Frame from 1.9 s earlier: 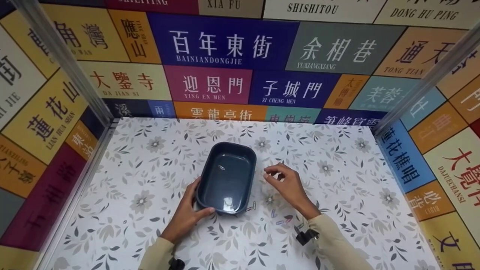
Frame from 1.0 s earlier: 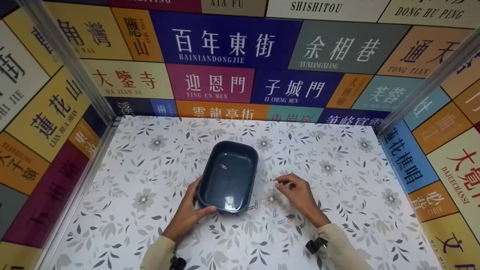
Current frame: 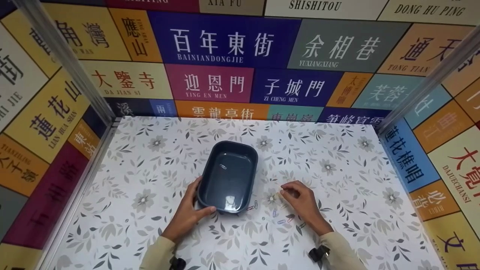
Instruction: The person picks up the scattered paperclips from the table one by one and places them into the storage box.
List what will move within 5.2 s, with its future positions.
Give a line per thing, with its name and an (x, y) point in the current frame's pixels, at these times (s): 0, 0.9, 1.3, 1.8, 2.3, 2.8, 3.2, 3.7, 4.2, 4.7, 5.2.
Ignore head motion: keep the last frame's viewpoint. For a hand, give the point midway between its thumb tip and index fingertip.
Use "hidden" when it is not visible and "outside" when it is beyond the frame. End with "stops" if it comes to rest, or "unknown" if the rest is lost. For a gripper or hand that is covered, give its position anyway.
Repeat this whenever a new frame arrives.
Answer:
yellow paperclip: (281, 199) (281, 199) (281, 199) (280, 198) (279, 197) (279, 195) (278, 193) (274, 192) (267, 188) (261, 185) (252, 184)
right hand: (286, 186) (288, 193) (287, 196) (287, 196) (285, 195) (285, 193) (285, 191) (281, 189) (273, 185) (268, 181) (259, 181)

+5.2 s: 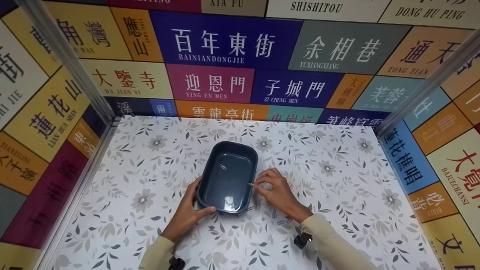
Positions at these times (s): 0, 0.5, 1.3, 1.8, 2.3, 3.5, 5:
yellow paperclip: (252, 184) (244, 185) (234, 187) (230, 185) (229, 184) (224, 184) (225, 186)
right hand: (259, 182) (251, 183) (241, 184) (238, 181) (237, 181) (230, 180) (228, 174)

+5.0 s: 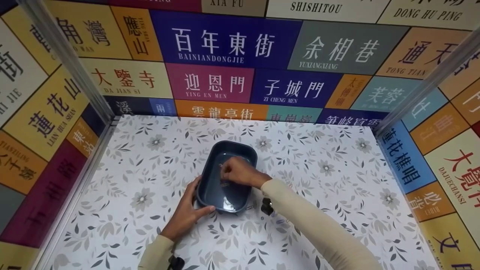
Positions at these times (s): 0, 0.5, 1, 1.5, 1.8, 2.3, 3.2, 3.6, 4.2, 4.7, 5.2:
right hand: (227, 173) (236, 166) (249, 164) (263, 163) (272, 163) (282, 167) (291, 175) (294, 177) (295, 182) stops

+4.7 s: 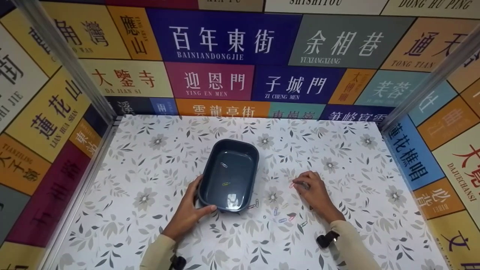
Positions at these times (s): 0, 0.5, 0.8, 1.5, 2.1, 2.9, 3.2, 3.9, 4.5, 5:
pink paperclip: (292, 184) (291, 184) (290, 182) (289, 182) (284, 180) (270, 177) (265, 176) (251, 175) (244, 175) (239, 175)
right hand: (297, 180) (298, 181) (298, 181) (296, 180) (290, 178) (276, 175) (272, 172) (259, 173) (252, 173) (249, 172)

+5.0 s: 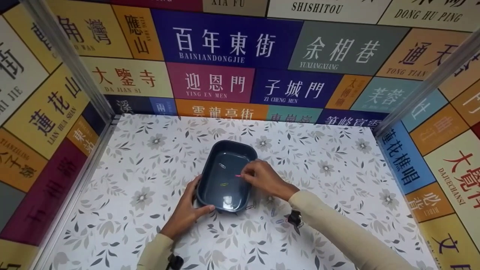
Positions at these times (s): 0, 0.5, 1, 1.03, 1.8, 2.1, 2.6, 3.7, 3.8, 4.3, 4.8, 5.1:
pink paperclip: (238, 175) (234, 176) (230, 177) (230, 177) (222, 177) (220, 178) (223, 181) stops
right hand: (247, 173) (242, 173) (238, 172) (238, 172) (230, 172) (228, 173) (227, 173) (241, 162) (243, 163) (253, 163) (264, 165) (266, 169)

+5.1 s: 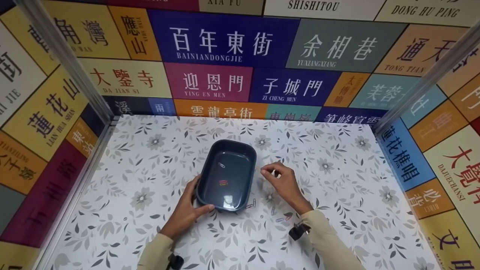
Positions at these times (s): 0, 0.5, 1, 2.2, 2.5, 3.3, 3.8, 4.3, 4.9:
dark red paperclip: (248, 206) (248, 206) (248, 206) (248, 206) (248, 206) (248, 206) (249, 205) (253, 196) (256, 188)
right hand: (265, 167) (263, 176) (262, 183) (255, 200) (255, 203) (255, 203) (257, 202) (262, 193) (264, 185)

